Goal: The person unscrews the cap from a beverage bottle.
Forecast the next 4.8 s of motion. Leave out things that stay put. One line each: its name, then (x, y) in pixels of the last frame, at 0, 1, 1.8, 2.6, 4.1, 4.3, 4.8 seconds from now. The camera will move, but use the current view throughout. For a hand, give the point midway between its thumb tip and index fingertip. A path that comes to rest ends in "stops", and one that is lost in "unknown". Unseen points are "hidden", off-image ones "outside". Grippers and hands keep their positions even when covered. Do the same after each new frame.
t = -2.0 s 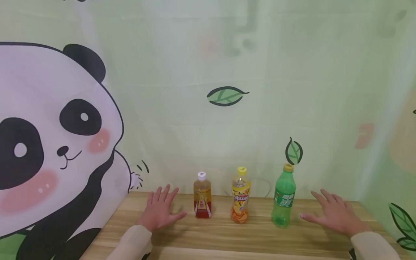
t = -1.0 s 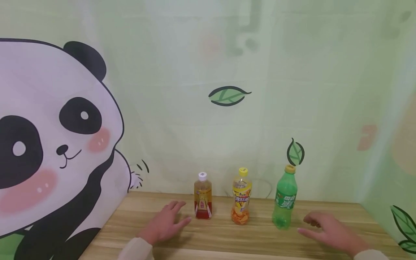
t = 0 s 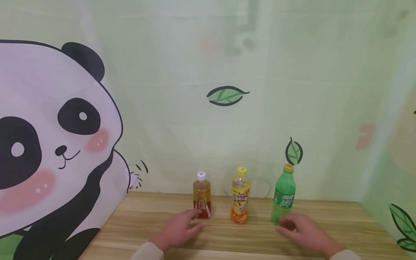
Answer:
left hand: (202, 210) (221, 205) (228, 197) (237, 189) (242, 186) (242, 186) (243, 190)
right hand: (267, 219) (252, 197) (244, 181) (239, 167) (234, 166) stops

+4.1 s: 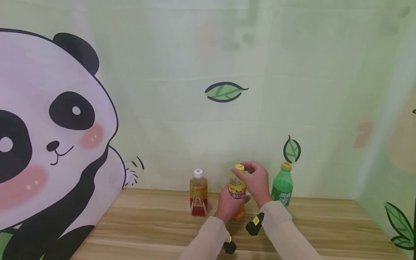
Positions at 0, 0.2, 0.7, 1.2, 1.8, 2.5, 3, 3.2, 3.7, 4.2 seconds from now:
yellow-labeled iced tea bottle: (237, 196) (237, 196) (238, 199) (238, 205) (240, 213) (240, 224) stops
yellow bottle cap: (240, 168) (240, 168) (240, 169) (241, 173) (242, 179) (243, 187) stops
left hand: (239, 183) (239, 183) (240, 187) (241, 193) (243, 200) (244, 212) (245, 215) stops
right hand: (232, 164) (232, 164) (232, 165) (232, 169) (232, 174) (232, 183) stops

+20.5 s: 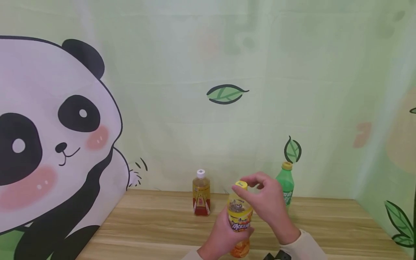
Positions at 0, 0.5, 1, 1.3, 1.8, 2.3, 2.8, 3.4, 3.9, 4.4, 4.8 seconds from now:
yellow-labeled iced tea bottle: (240, 222) (240, 223) (240, 223) (240, 223) (240, 223) (240, 224) (240, 224) (239, 213) (238, 205) (238, 200) (238, 196)
yellow bottle cap: (241, 185) (241, 185) (240, 185) (241, 185) (241, 186) (241, 186) (244, 184) (247, 194) (246, 208) (242, 221) (240, 229)
left hand: (244, 210) (244, 210) (244, 211) (243, 210) (244, 210) (244, 211) (245, 211) (244, 203) (239, 193) (239, 190) (239, 187)
right hand: (232, 180) (232, 180) (231, 178) (231, 180) (232, 181) (232, 181) (236, 179) (239, 189) (238, 203) (235, 214) (233, 221)

